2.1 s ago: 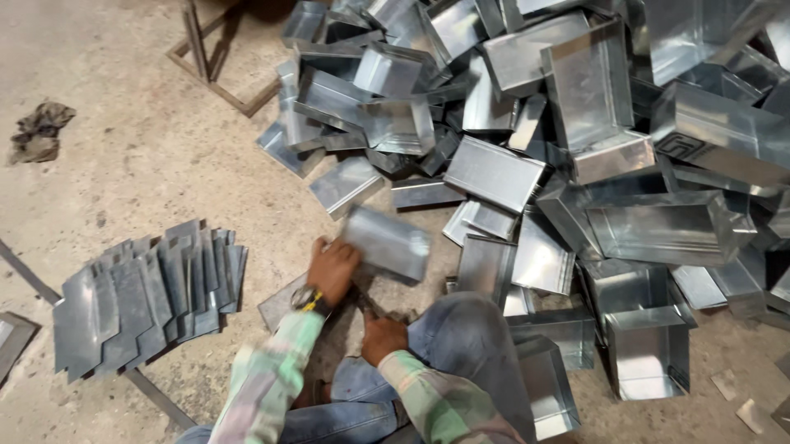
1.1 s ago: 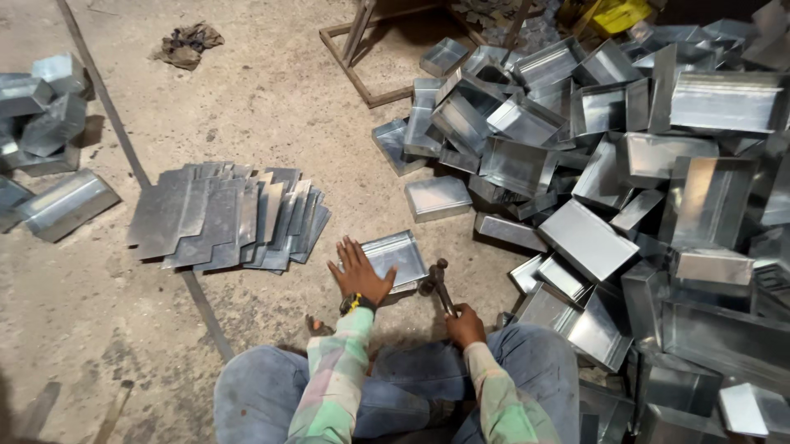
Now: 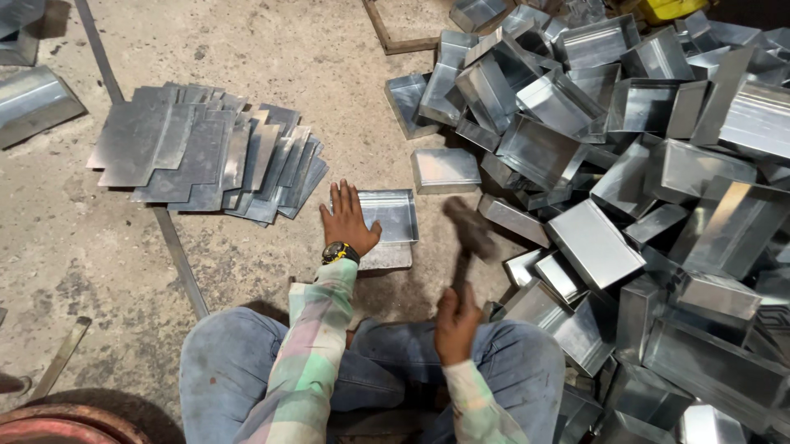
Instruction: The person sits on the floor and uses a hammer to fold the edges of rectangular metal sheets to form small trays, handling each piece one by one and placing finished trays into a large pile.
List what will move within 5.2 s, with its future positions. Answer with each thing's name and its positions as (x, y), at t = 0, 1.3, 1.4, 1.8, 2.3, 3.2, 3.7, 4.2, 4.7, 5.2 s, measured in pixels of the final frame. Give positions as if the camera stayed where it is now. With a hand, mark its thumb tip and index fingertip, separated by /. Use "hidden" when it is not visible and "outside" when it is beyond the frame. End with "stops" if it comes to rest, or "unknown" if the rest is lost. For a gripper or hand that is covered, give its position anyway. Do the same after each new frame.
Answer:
ball-peen hammer: (465, 253) (454, 247) (451, 243) (479, 244) (474, 236) (465, 238) (474, 245) (526, 282) (405, 257) (437, 249)
shallow sheet-metal tray: (377, 217) (391, 236) (372, 238) (372, 214) (374, 231) (371, 246) (370, 244) (391, 243) (391, 233) (383, 240)
left hand: (376, 224)/(349, 185) (382, 251)/(388, 223) (398, 253)/(392, 216) (394, 220)/(379, 183) (397, 242)/(382, 201) (376, 240)/(380, 227) (378, 246)/(376, 222) (349, 255)/(336, 228) (357, 255)/(340, 230) (347, 251)/(338, 230)
right hand: (447, 289)/(445, 295) (452, 282)/(455, 283) (451, 281)/(454, 281) (460, 287)/(457, 277) (464, 288)/(459, 281) (468, 289)/(458, 282) (475, 298)/(461, 298) (483, 327)/(476, 307) (402, 302)/(402, 302) (433, 294)/(431, 302)

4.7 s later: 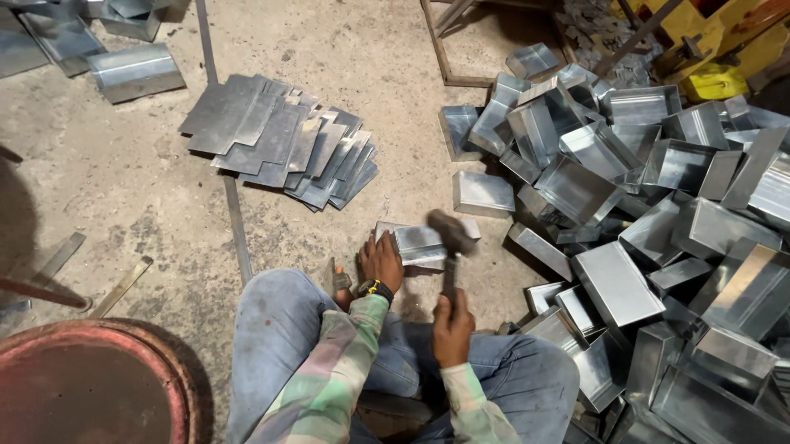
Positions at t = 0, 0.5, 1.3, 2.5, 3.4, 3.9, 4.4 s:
ball-peen hammer: (452, 257) (479, 256) (519, 240) (529, 253) (467, 252) (506, 274) (433, 269)
shallow sheet-metal tray: (432, 241) (423, 247) (423, 242) (402, 242) (402, 240) (425, 246) (425, 242)
left hand: (397, 256)/(386, 230) (387, 251)/(383, 231) (430, 231)/(432, 222) (410, 250)/(409, 233) (408, 243)/(405, 219) (384, 257)/(378, 240) (385, 256)/(378, 241)
right hand: (443, 296)/(442, 298) (470, 296)/(466, 304) (514, 302)/(529, 269) (516, 309)/(531, 280) (469, 298)/(476, 277) (483, 315)/(496, 292) (431, 309)/(442, 288)

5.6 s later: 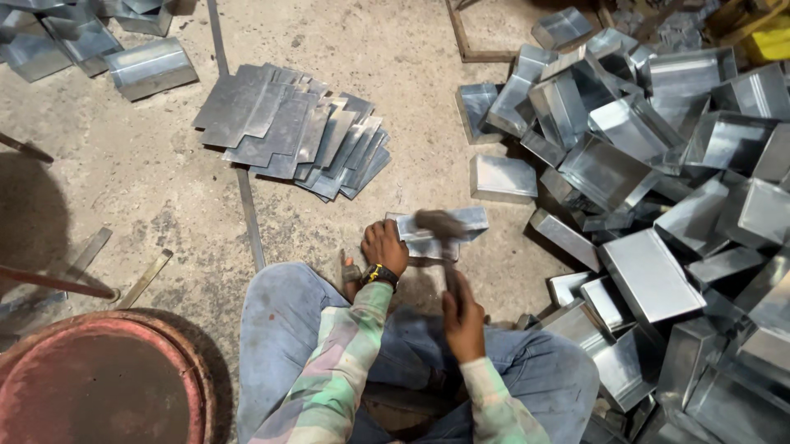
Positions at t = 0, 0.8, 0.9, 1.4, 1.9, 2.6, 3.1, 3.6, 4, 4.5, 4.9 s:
ball-peen hammer: (446, 250) (481, 248) (502, 244) (552, 251) (498, 264) (468, 262) (463, 263) (470, 263) (467, 289) (465, 286) (499, 262)
shallow sheet-metal tray: (441, 228) (431, 238) (436, 235) (318, 94) outside hidden hidden hidden hidden hidden hidden
shallow sheet-metal tray: (575, 328) (575, 328) (575, 328) (575, 328) (575, 328) (575, 328) (575, 328) (565, 277) (469, 237) (447, 243) (441, 229)
left hand: (401, 243)/(392, 227) (398, 242)/(391, 231) (398, 243)/(390, 235) (316, 136)/(325, 138) (319, 178)/(321, 184) (528, 285)/(529, 272) (552, 317)/(543, 314) (544, 255)/(548, 249) (465, 206)/(463, 207) (453, 232)/(435, 201) (443, 230)/(427, 195)
right hand: (448, 292)/(458, 272) (480, 287)/(489, 274) (491, 283)/(499, 273) (530, 286)/(533, 280) (482, 289)/(487, 289) (448, 300)/(460, 305) (452, 312)/(466, 318) (448, 301)/(462, 307) (455, 304)/(468, 307) (464, 302)/(469, 304) (495, 297)/(502, 287)

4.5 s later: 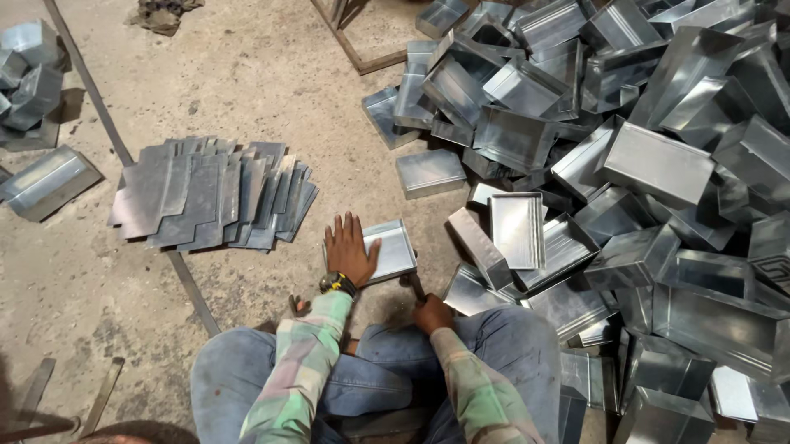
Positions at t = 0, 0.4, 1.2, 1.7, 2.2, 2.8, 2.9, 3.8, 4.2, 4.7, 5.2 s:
ball-peen hammer: (415, 286) (427, 255) (438, 243) (410, 245) (435, 237) (439, 239) (452, 239) (431, 257) (440, 240) (436, 255) (476, 249)
shallow sheet-metal tray: (373, 253) (365, 241) (364, 238) (360, 253) (381, 263) (374, 244) (374, 241) (367, 237) (370, 266) (370, 270) (363, 257)
left hand: (377, 241)/(354, 217) (371, 241)/(347, 213) (370, 247)/(351, 212) (369, 260)/(352, 223) (362, 238)/(357, 230) (385, 253)/(369, 216) (382, 251)/(368, 214) (375, 241)/(353, 209) (379, 275)/(355, 236) (367, 248)/(367, 243) (378, 265)/(371, 243)
right hand: (417, 302)/(424, 302) (432, 290)/(437, 277) (441, 294)/(452, 271) (421, 283)/(428, 257) (440, 270)/(439, 269) (440, 274)/(441, 267) (449, 281)/(452, 267) (432, 291)/(445, 278) (437, 285)/(446, 265) (439, 290)/(450, 275) (468, 298)/(479, 271)

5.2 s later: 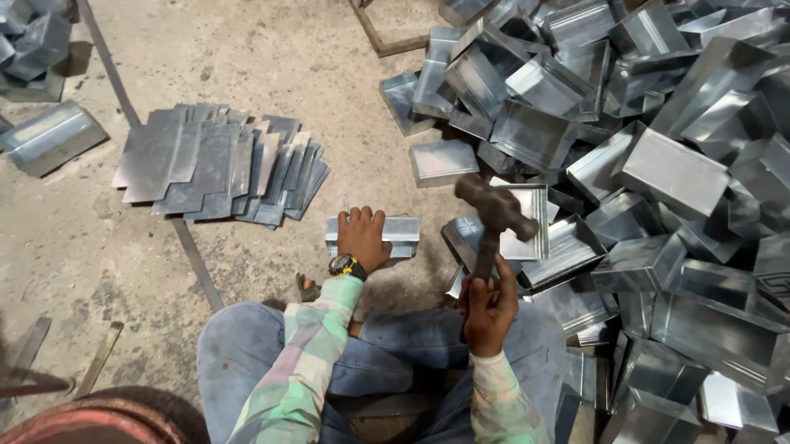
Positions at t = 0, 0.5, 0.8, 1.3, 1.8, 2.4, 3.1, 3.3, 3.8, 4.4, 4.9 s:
ball-peen hammer: (490, 234) (441, 235) (433, 237) (454, 250) (451, 216) (393, 233) (389, 242) (420, 234) (456, 227) (453, 224) (379, 230)
shallow sheet-metal tray: (373, 236) (372, 232) (372, 233) (397, 234) (413, 230) (401, 231) (393, 230) (382, 224) (363, 235) (390, 226) (398, 223)
left hand: (385, 246)/(380, 223) (382, 241)/(378, 221) (382, 241)/(378, 218) (360, 247)/(339, 223) (373, 248)/(361, 230) (364, 248)/(347, 224) (354, 246)/(337, 225) (345, 237)/(333, 225) (406, 230)/(388, 214) (368, 240)/(361, 222) (374, 243)/(363, 226)
right hand: (478, 282)/(490, 256) (449, 276)/(454, 257) (441, 272)/(442, 260) (438, 290)/(449, 267) (431, 270)/(439, 244) (404, 276)/(410, 250) (399, 277)/(407, 253) (425, 271)/(436, 250) (454, 265)/(466, 248) (449, 278)/(469, 240) (398, 273)/(396, 237)

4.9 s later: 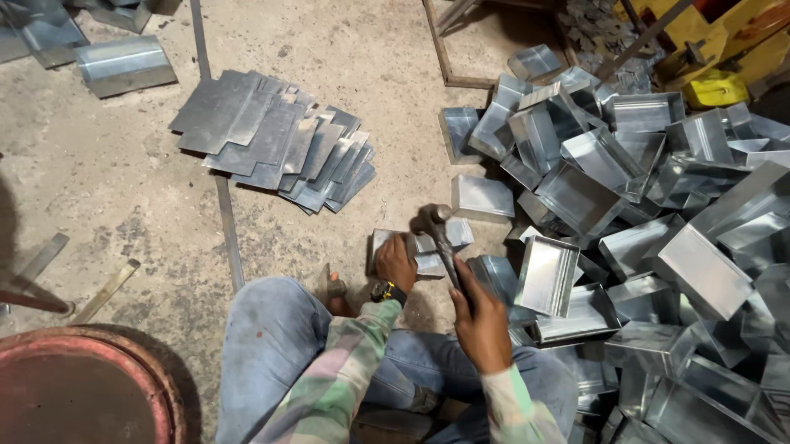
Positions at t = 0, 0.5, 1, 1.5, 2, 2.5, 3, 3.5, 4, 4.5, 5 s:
ball-peen hammer: (442, 247) (497, 245) (474, 260) (481, 262) (455, 263) (483, 267) (528, 278) (458, 296) (449, 302) (439, 308) (443, 299)
shallow sheet-metal tray: (438, 243) (420, 240) (400, 243) (404, 245) (431, 238) (421, 244) outside hidden hidden hidden hidden
shallow sheet-metal tray: (496, 282) (496, 282) (496, 282) (496, 282) (496, 282) (496, 282) (496, 282) (496, 282) (511, 291) (479, 280) (410, 257)
left hand: (410, 256)/(404, 238) (411, 244)/(412, 229) (411, 239)/(413, 228) (390, 246)/(384, 218) (399, 262)/(385, 245) (391, 256)/(381, 249) (232, 57)/(240, 58) (389, 223)/(381, 219) (491, 290)/(501, 282) (480, 279)/(478, 279) (400, 281)/(404, 279)
right hand: (452, 293)/(457, 257) (490, 299)/(508, 270) (472, 300)/(483, 275) (477, 306)/(490, 281) (450, 308)/(463, 285) (474, 300)/(489, 285) (506, 302)/(523, 293) (451, 317)/(460, 304) (424, 321)/(435, 309) (428, 320)/(441, 306) (439, 322)/(446, 309)

